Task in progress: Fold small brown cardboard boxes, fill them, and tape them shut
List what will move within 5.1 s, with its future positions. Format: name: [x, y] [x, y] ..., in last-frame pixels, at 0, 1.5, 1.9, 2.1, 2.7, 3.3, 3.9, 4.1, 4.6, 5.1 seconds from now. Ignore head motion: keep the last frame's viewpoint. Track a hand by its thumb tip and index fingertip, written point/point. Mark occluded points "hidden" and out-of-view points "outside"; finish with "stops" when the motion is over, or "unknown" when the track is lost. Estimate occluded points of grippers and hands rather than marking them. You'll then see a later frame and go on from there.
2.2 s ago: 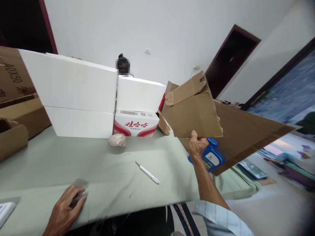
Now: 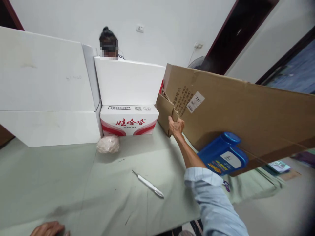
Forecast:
small brown cardboard box: hidden outside [42, 194] [106, 183] [84, 196] outside outside outside outside outside

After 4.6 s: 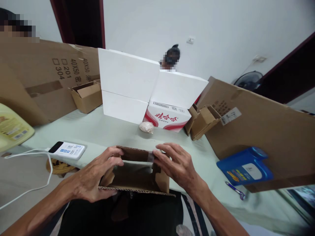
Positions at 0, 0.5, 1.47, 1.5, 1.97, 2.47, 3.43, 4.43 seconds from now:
small brown cardboard box: [137, 172] [138, 171] [136, 174] [137, 176] [132, 176] stops
strip of clear tape: [151, 157] [151, 157] [156, 150] [157, 150] [158, 126] [159, 121] [154, 123] [151, 128]
left hand: [112, 186]/[123, 166] [111, 186]/[123, 166] [111, 189]/[123, 169] [110, 190]/[123, 169] [104, 192]/[118, 168] [102, 195]/[115, 167] [103, 199]/[115, 167] [102, 192]/[115, 166]
right hand: [156, 156]/[153, 154] [159, 152]/[154, 143] [157, 145]/[155, 151] [157, 142]/[156, 148] [163, 117]/[164, 124] [162, 116]/[161, 118] [159, 116]/[156, 120] [152, 123]/[152, 126]

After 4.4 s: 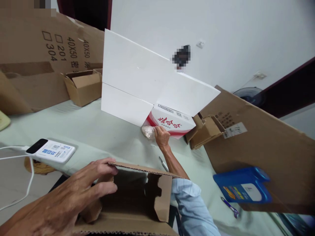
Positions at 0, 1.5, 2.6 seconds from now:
small brown cardboard box: [130, 199] [134, 196] [138, 176]
crumpled ball of tape: [149, 132] [148, 129] [156, 139]
left hand: [92, 220]/[112, 188] [96, 220]/[115, 187] [106, 194]/[113, 163]
right hand: [154, 127]/[153, 129] [146, 131]/[150, 126] [165, 217]/[163, 176]

